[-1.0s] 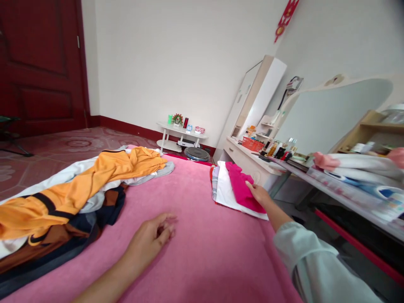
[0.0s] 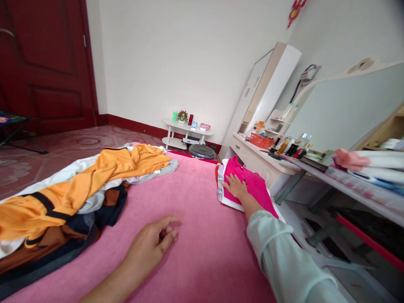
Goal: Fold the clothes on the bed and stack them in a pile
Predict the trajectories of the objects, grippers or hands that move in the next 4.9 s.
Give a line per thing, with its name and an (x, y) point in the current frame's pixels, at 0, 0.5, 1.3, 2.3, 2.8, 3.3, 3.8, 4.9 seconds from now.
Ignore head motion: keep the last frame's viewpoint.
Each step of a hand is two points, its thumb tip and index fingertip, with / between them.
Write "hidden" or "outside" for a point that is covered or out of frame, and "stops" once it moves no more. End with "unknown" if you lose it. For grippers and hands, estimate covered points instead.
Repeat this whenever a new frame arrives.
folded magenta shirt: (249, 185) (244, 187) (245, 184) (240, 186) (241, 189) (242, 187) (250, 192) (250, 192)
orange T-shirt with black trim: (88, 181) (88, 181) (88, 181) (88, 181) (88, 181) (88, 181) (88, 181) (96, 173)
left hand: (175, 232)/(179, 225) (176, 233)/(180, 226) (175, 233)/(180, 224) (172, 223)/(174, 215) (171, 220)/(172, 213) (185, 204)/(186, 191) (186, 204)/(182, 191) (107, 185)/(88, 166)
right hand: (222, 181)/(226, 176) (262, 191)/(266, 188) (255, 208)/(244, 194) (229, 169)/(227, 163) (231, 166)/(232, 168) (241, 181)/(245, 178) (223, 196)/(223, 190) (186, 238)/(185, 222)

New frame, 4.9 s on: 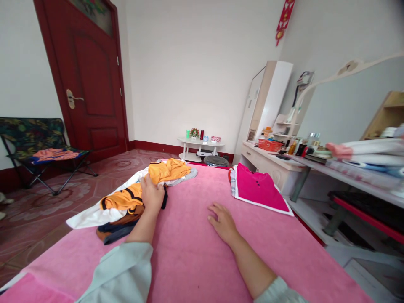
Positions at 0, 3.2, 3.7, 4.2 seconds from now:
orange T-shirt with black trim: (146, 180) (213, 200) (214, 199) (208, 198)
left hand: (161, 182)/(150, 172) (180, 183)/(177, 180) (201, 210)/(201, 203) (187, 185)/(185, 182)
right hand: (210, 217)/(208, 208) (238, 201)/(237, 199) unknown

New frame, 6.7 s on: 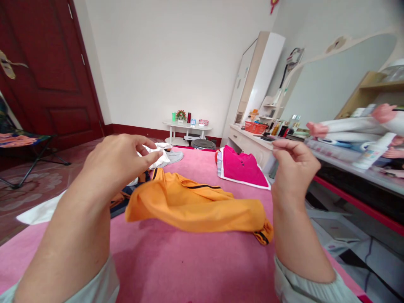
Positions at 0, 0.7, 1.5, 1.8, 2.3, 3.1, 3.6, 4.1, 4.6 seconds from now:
orange T-shirt with black trim: (193, 206) (199, 220) (198, 214) (194, 222) (190, 189) (186, 185) (189, 178) (188, 185) (189, 185)
left hand: (159, 152)/(154, 150) (178, 186)/(180, 172) (178, 192)/(175, 191) (167, 196)/(165, 190) (173, 148)/(175, 141) (142, 224)/(154, 207) (150, 196)/(154, 197) (141, 208)/(153, 206) (161, 204)/(157, 210)
right hand: (276, 151)/(272, 142) (226, 194)/(227, 194) (229, 167)/(230, 168) (215, 190)/(213, 185) (222, 150)/(223, 142) (227, 219)/(216, 213) (232, 195)/(233, 198) (230, 221)/(229, 221) (229, 221)/(229, 221)

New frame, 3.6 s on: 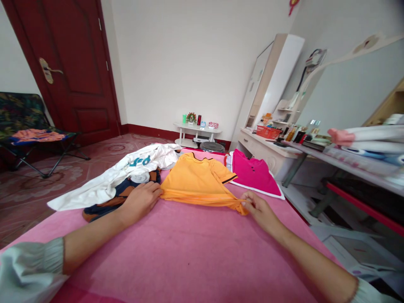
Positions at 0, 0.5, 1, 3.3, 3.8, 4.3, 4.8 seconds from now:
orange T-shirt with black trim: (198, 181) (197, 188) (198, 188) (199, 210) (204, 216) (205, 209) (205, 207)
left hand: (160, 195)/(163, 196) (151, 207)/(162, 206) (170, 204)/(165, 209) unknown
right hand: (242, 202)/(242, 205) (238, 229)/(237, 228) (237, 228)/(237, 228) (266, 267)/(256, 267) (243, 192)/(241, 191) (230, 170)/(232, 174) (254, 166)/(257, 170)

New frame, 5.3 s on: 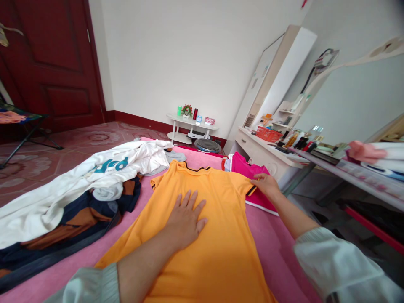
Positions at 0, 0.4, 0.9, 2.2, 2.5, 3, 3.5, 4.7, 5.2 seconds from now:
orange T-shirt with black trim: (199, 231) (197, 230) (197, 230) (187, 220) (187, 217) (184, 218) (187, 210) (192, 214) (193, 223)
left hand: (207, 218)/(206, 201) (207, 218)/(206, 201) (174, 183)/(176, 178) (170, 166)/(171, 165) (169, 164)/(168, 161) (176, 160)/(174, 159) (175, 152)/(177, 149) (168, 205)/(169, 192) outside/(116, 271)
right hand: (256, 180)/(257, 178) (223, 186)/(222, 173) (207, 192)/(209, 181) (208, 191)/(210, 183) (211, 181)/(211, 183) (211, 171)/(211, 169) (219, 160)/(218, 157) (210, 216)/(210, 198) outside/(250, 302)

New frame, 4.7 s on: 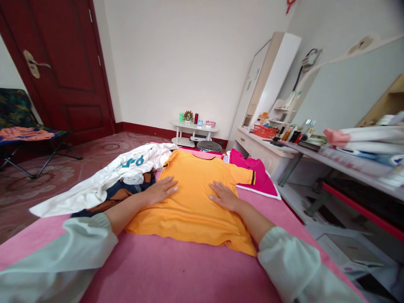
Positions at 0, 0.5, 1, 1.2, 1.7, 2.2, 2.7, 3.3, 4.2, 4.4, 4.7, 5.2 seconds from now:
orange T-shirt with black trim: (196, 195) (196, 197) (197, 196) (197, 197) (197, 212) (200, 215) (202, 211) (201, 210) (195, 205) (195, 205) (188, 204) (188, 204)
left hand: (177, 189)/(177, 182) (133, 240)/(147, 225) (125, 220)/(127, 230) (117, 223)/(114, 236) (98, 249)/(93, 267) (162, 238)/(167, 232) (200, 193)/(199, 184) unknown
right hand: (210, 197)/(210, 185) (248, 262)/(237, 243) (263, 245)/(251, 243) (275, 246)/(265, 250) unknown

